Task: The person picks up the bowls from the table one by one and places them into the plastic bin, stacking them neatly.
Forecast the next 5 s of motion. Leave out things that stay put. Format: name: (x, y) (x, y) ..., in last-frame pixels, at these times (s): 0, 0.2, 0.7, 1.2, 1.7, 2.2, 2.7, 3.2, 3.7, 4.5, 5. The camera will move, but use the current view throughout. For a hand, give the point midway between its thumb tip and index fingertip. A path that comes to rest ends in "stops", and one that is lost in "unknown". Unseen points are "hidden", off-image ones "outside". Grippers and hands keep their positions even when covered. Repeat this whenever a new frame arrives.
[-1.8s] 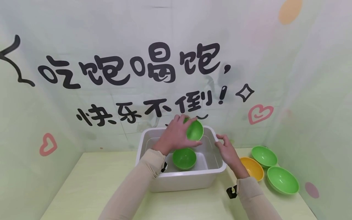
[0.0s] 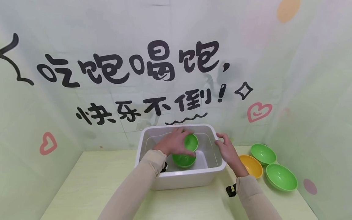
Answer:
green bowl: (190, 142) (189, 144) (187, 150) (186, 152) (185, 153) stops
left hand: (189, 144) (189, 145) (186, 152) (184, 154) (184, 154) (182, 155) (182, 151) (183, 138) (180, 128) (156, 123) (146, 129)
right hand: (211, 137) (211, 137) (211, 137) (210, 137) (211, 137) (211, 137) (211, 137) (211, 137) (210, 135) (226, 135) (231, 150)

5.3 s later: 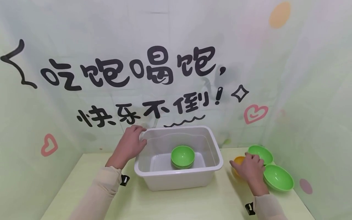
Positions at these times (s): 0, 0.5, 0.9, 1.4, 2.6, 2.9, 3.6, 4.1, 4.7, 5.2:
orange bowl: (243, 167) (243, 166) (239, 165) (235, 165) (226, 163) (227, 162) (229, 154) (229, 146) (224, 138) (213, 133)
right hand: (234, 158) (235, 162) (234, 163) (231, 163) (222, 161) (224, 160) (228, 151) (229, 142) (222, 133) (213, 128)

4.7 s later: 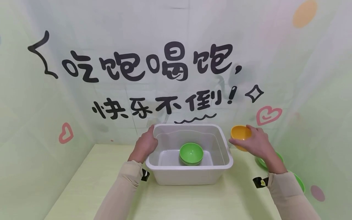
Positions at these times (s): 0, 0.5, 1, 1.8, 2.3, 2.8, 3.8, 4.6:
orange bowl: (241, 136) (232, 130) (221, 127) (207, 124) (197, 127) (189, 134) (186, 144) (189, 148)
right hand: (234, 132) (224, 127) (214, 123) (200, 122) (189, 128) (182, 136) (178, 146) (182, 148)

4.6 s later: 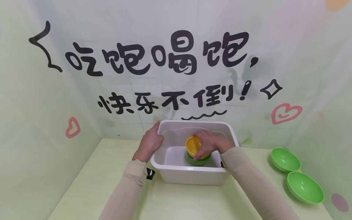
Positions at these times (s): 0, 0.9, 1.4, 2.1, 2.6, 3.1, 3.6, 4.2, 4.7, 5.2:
right hand: (188, 146) (190, 147) (191, 148) (192, 147) (192, 144) (188, 137) (191, 125) (206, 115) (222, 117) (240, 122)

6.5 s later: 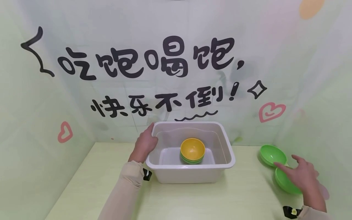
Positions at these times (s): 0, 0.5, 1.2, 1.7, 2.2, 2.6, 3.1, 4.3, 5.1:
green bowl: (289, 181) (289, 181) (288, 178) (286, 178) (282, 179) (280, 181) (282, 180) (248, 133) (229, 130)
right hand: (280, 157) (282, 167) (284, 172) (282, 174) (279, 175) (278, 176) (280, 172) (258, 133) (239, 126)

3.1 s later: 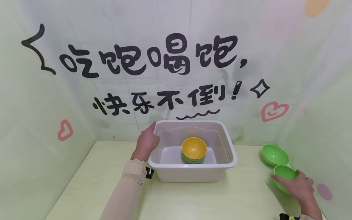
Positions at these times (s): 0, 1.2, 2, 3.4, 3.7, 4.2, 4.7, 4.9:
green bowl: (286, 178) (265, 137) (247, 130) (216, 124) (209, 123) (201, 122) (195, 123) (193, 125)
right hand: (282, 172) (260, 132) (241, 125) (210, 121) (204, 119) (196, 118) (189, 120) (187, 123)

